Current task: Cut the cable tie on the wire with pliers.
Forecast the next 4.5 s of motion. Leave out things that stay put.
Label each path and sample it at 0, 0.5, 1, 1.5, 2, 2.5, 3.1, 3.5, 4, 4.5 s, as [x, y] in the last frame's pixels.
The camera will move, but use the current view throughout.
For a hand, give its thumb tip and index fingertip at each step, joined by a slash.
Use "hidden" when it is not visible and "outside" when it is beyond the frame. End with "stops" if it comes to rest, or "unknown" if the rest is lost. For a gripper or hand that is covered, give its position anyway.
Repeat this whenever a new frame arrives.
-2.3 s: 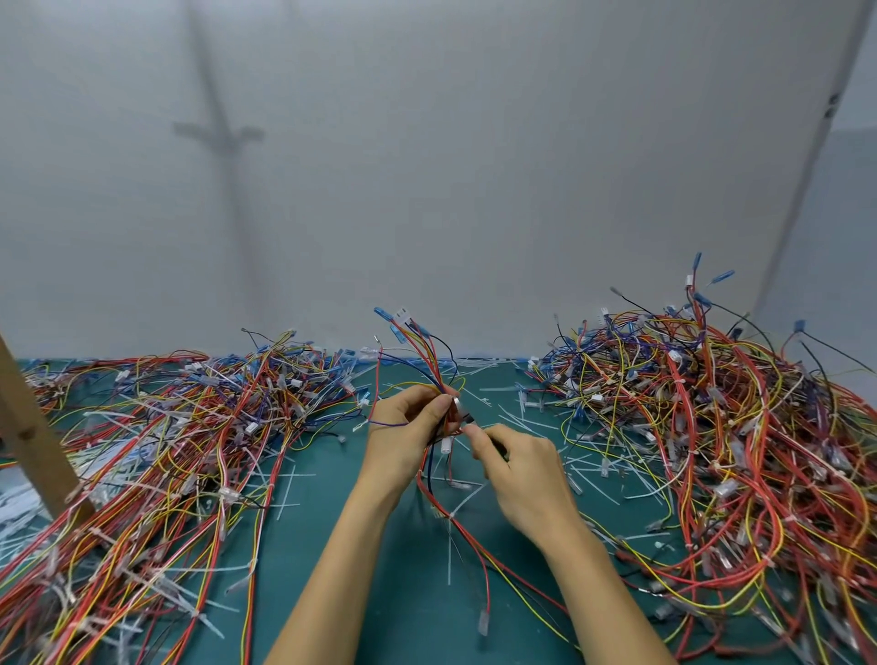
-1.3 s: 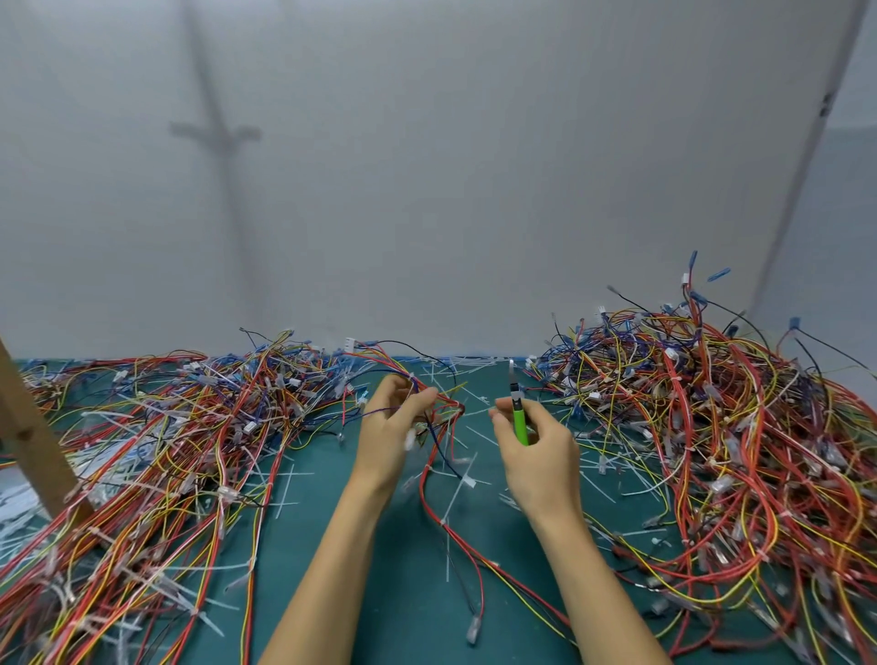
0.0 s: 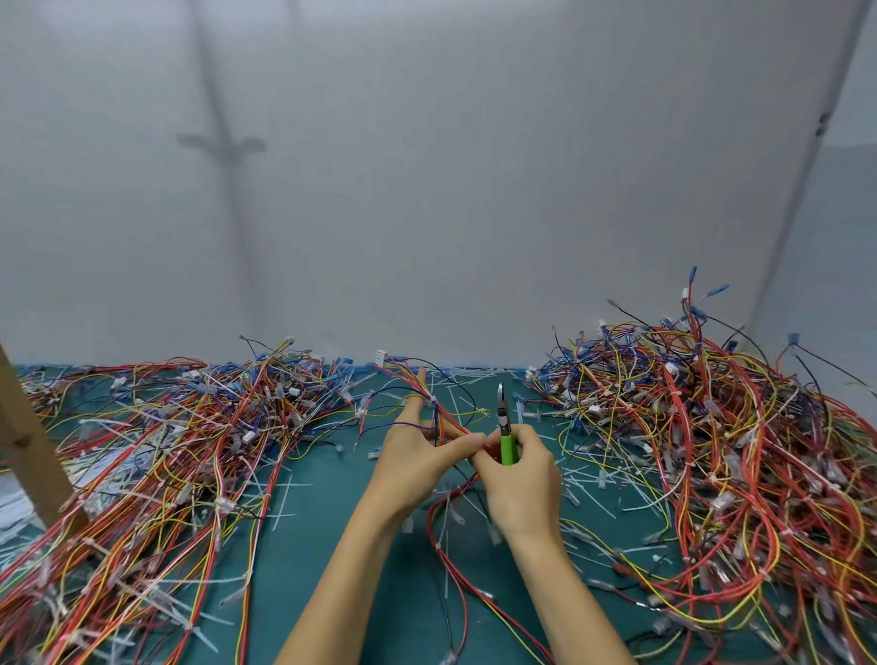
multicolored wire harness: [463, 436] [465, 432] [468, 439] [473, 440] [457, 446] [463, 452] [466, 453] [466, 454] [467, 449] [482, 425]
green-handled cutting pliers: [506, 439] [513, 437] [517, 436] [522, 449] [493, 452] [501, 455] [493, 454] [495, 456] [499, 444] [516, 438]
left hand: [484, 434]/[446, 384] [476, 430]/[432, 365] [488, 438]/[461, 412] [478, 437]/[478, 433] [440, 433]/[447, 431] [445, 434]/[448, 431] [447, 439]/[451, 435] [448, 440]/[451, 436] [426, 435]/[462, 411] [446, 427]/[452, 411]
right hand: [469, 436]/[489, 450] [477, 422]/[475, 435] [489, 429]/[489, 444] [499, 416]/[491, 423] [468, 442]/[488, 469] [473, 443]/[494, 471] [474, 446]/[490, 475] [475, 442]/[492, 484] [474, 441]/[474, 415] [484, 428]/[489, 441]

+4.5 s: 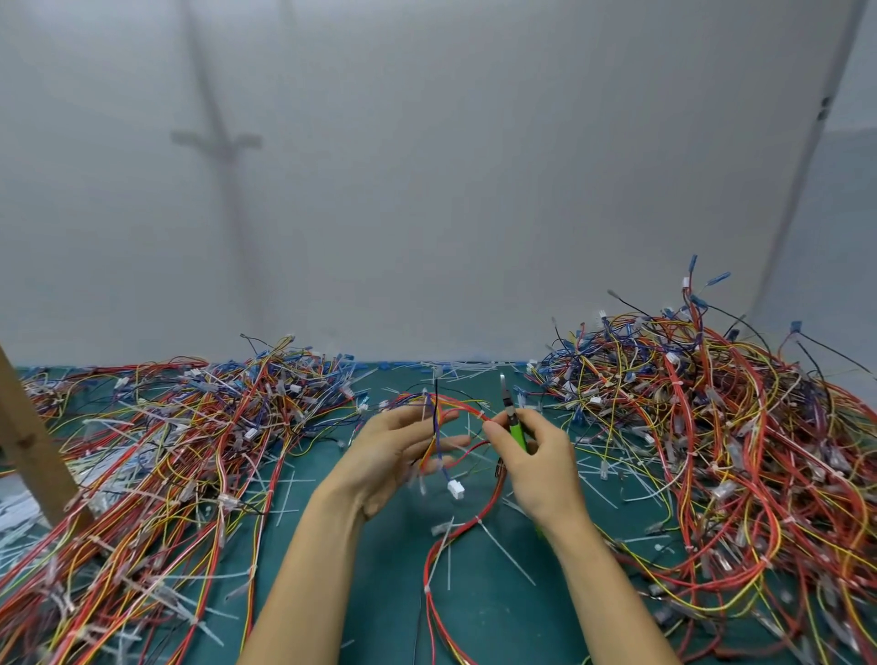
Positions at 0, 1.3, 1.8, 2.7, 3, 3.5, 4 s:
multicolored wire harness: [482, 418] [484, 416] [464, 391] [470, 383] [471, 384] [474, 387] [478, 420]
green-handled cutting pliers: [517, 431] [513, 435] [498, 442] [490, 445] [489, 447] [490, 448] [519, 438]
left hand: [446, 421]/[452, 405] [442, 401]/[457, 415] [445, 405]/[465, 402] [452, 403]/[454, 393] [452, 401]/[453, 395] [456, 402]/[454, 399] [419, 392]/[428, 404]
right hand: [484, 421]/[490, 434] [470, 424]/[483, 424] [467, 426]/[491, 415] [461, 425]/[478, 454] [459, 426]/[478, 457] [461, 425]/[480, 464] [488, 423]/[492, 433]

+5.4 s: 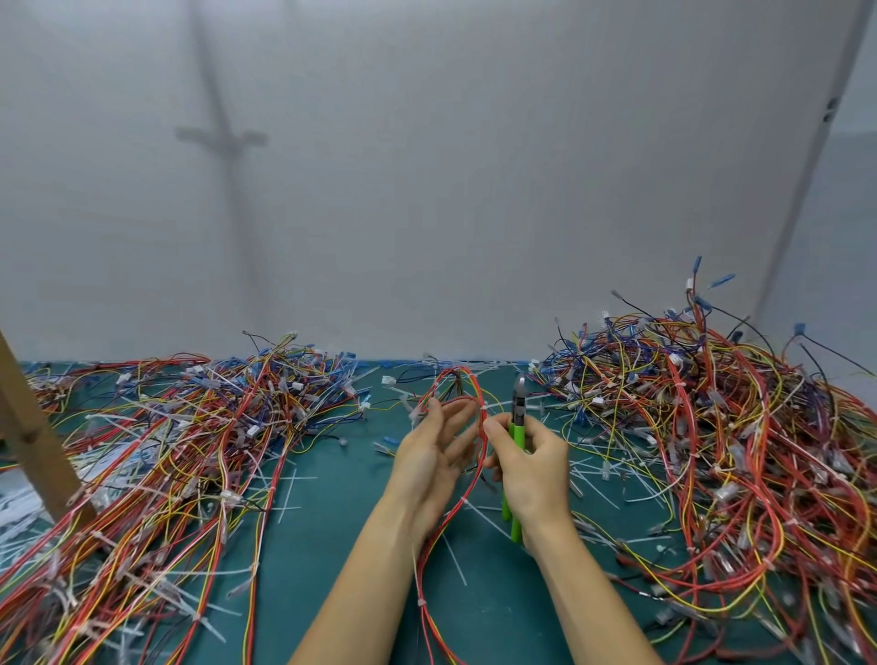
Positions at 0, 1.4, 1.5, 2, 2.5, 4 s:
multicolored wire harness: [481, 425] [461, 425] [460, 425] [464, 427] [466, 430] [425, 398]
green-handled cutting pliers: [518, 433] [491, 447] [491, 447] [494, 448] [496, 452] [514, 437]
left hand: [441, 396]/[471, 401] [459, 404]/[472, 406] [456, 403]/[470, 401] [461, 403]/[474, 411] [465, 409]/[472, 423] [449, 386]/[455, 394]
right hand: [486, 418]/[487, 429] [472, 419]/[484, 467] [471, 420]/[483, 468] [473, 420]/[487, 470] [477, 416]/[473, 465] [474, 438]/[484, 435]

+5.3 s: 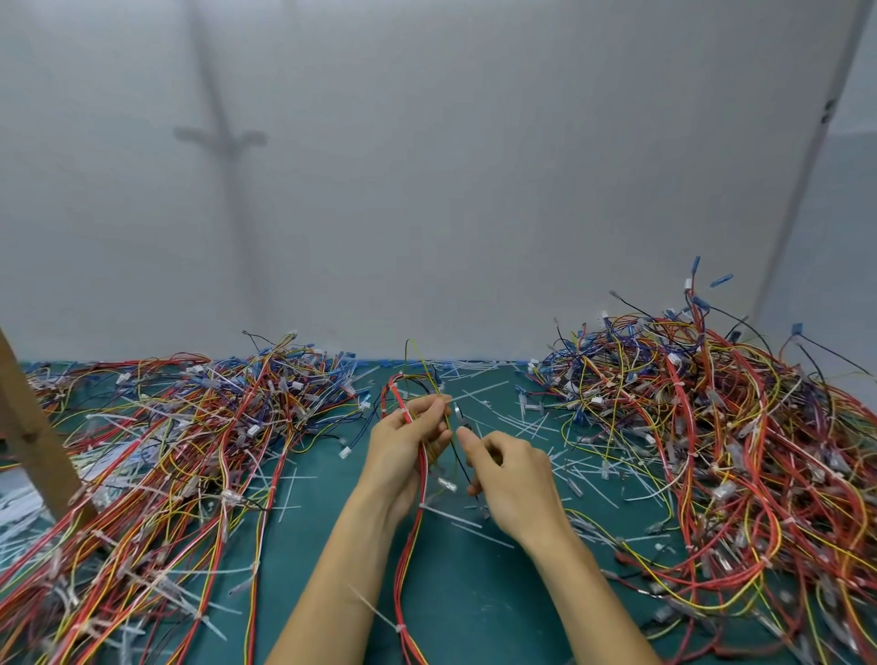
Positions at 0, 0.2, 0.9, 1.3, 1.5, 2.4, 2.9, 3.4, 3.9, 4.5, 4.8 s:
multicolored wire harness: [421, 450] [422, 454] [426, 456] [423, 457] [431, 455] [438, 448] [455, 444] [478, 441] [478, 442] [441, 437] [452, 438]
green-handled cutting pliers: [477, 441] [476, 443] [480, 445] [490, 443] [499, 436] [496, 441] [492, 445] [513, 438] [512, 441] [508, 472] [493, 463]
left hand: [445, 402]/[452, 401] [447, 401]/[452, 398] [452, 407]/[458, 404] [448, 401]/[458, 399] [421, 393]/[449, 391] [418, 389]/[424, 397] [442, 404]/[444, 418] [426, 408]/[418, 421] [480, 433]/[489, 440] [439, 408]/[449, 412] [448, 408]/[458, 409]
right hand: [462, 423]/[473, 469] [462, 423]/[473, 467] [462, 422]/[469, 474] [475, 414]/[472, 466] [482, 408]/[480, 454] [448, 434]/[471, 453] [461, 443]/[464, 454] [481, 429]/[481, 443] [482, 427]/[484, 443] [471, 423]/[467, 452] [458, 428]/[468, 470]

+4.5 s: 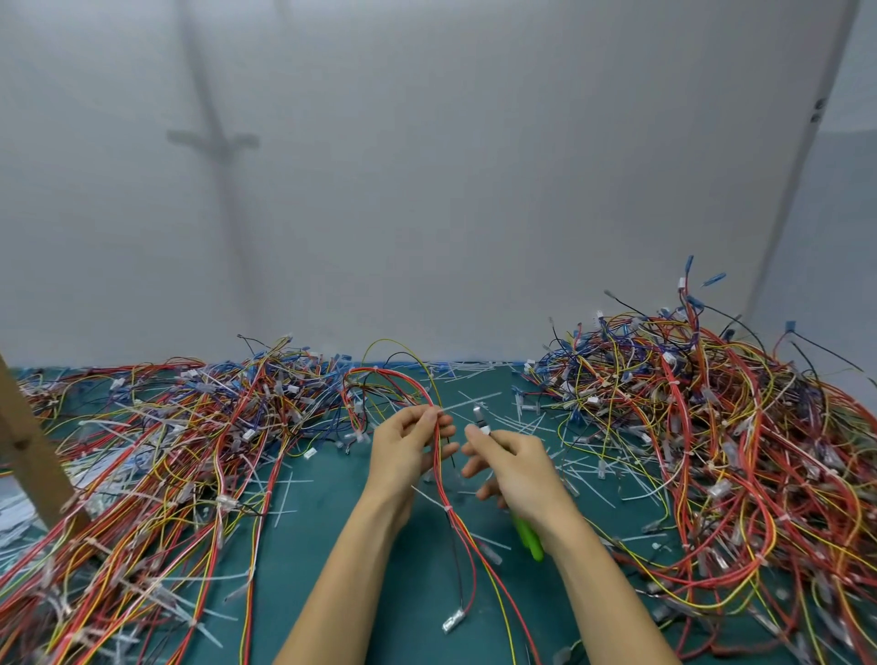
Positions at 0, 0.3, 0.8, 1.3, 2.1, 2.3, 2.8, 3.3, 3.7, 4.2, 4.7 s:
multicolored wire harness: [437, 439] [448, 439] [453, 438] [455, 439] [418, 434] [434, 424] [472, 421] [450, 412] [447, 407] [454, 408] [455, 409]
green-handled cutting pliers: [504, 473] [488, 464] [489, 460] [491, 461] [462, 472] [474, 456] [525, 447] [506, 447] [489, 459] stops
left hand: [435, 410]/[445, 414] [444, 410]/[454, 410] [452, 412]/[460, 413] [455, 417]/[462, 418] [407, 392]/[415, 392] [421, 391]/[441, 402] [483, 441]/[491, 432] [457, 416]/[462, 415] [453, 418]/[459, 408] stops
right hand: [467, 425]/[463, 454] [454, 430]/[465, 472] [458, 426]/[469, 473] [460, 428]/[465, 473] [419, 485]/[436, 482] [437, 450]/[448, 467] [495, 417]/[490, 431] [471, 428]/[483, 463] [454, 435]/[488, 479] [463, 427]/[482, 477] [462, 425]/[473, 474]

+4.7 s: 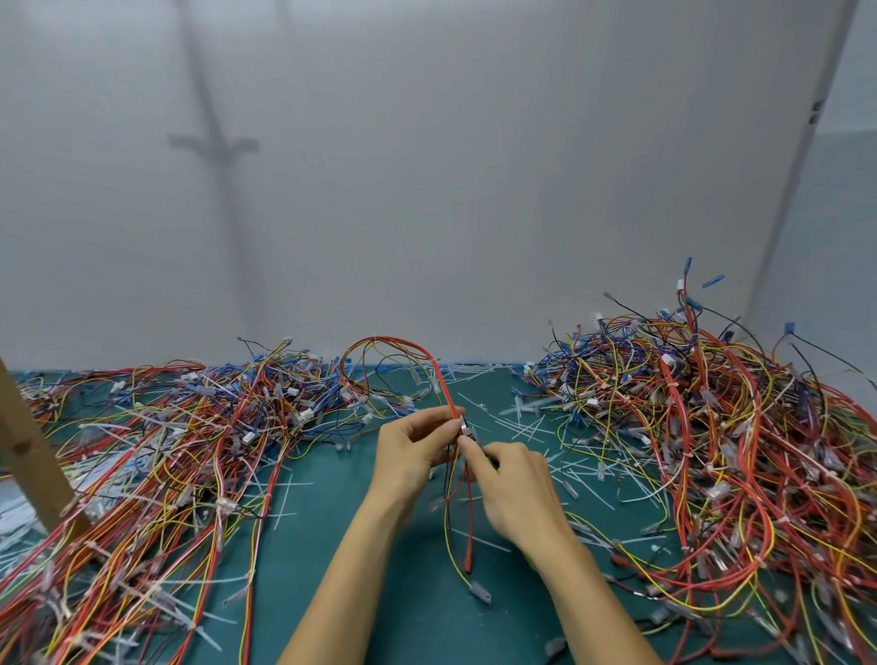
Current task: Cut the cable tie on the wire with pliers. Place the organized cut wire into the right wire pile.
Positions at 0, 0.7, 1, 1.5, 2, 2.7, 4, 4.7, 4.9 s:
multicolored wire harness: [454, 411] [417, 402] [416, 402] [486, 420] [473, 427] [427, 454] [490, 421] [418, 445] [403, 445]
green-handled cutting pliers: [488, 458] [544, 493] [567, 496] [558, 506] stops
left hand: [456, 423]/[461, 410] [414, 394]/[428, 408] [414, 400]/[424, 406] [449, 450]/[479, 439] [417, 423]/[437, 422] [430, 409]/[448, 396] [422, 439]/[414, 422] [420, 407]/[426, 397] [402, 409]/[404, 388]
right hand: [461, 427]/[472, 476] [489, 467]/[512, 455] [488, 464]/[511, 457] [487, 426]/[483, 414] [474, 436]/[455, 437] [482, 413]/[482, 419] [503, 401]/[487, 400] [455, 431]/[454, 398] [504, 409]/[499, 390]

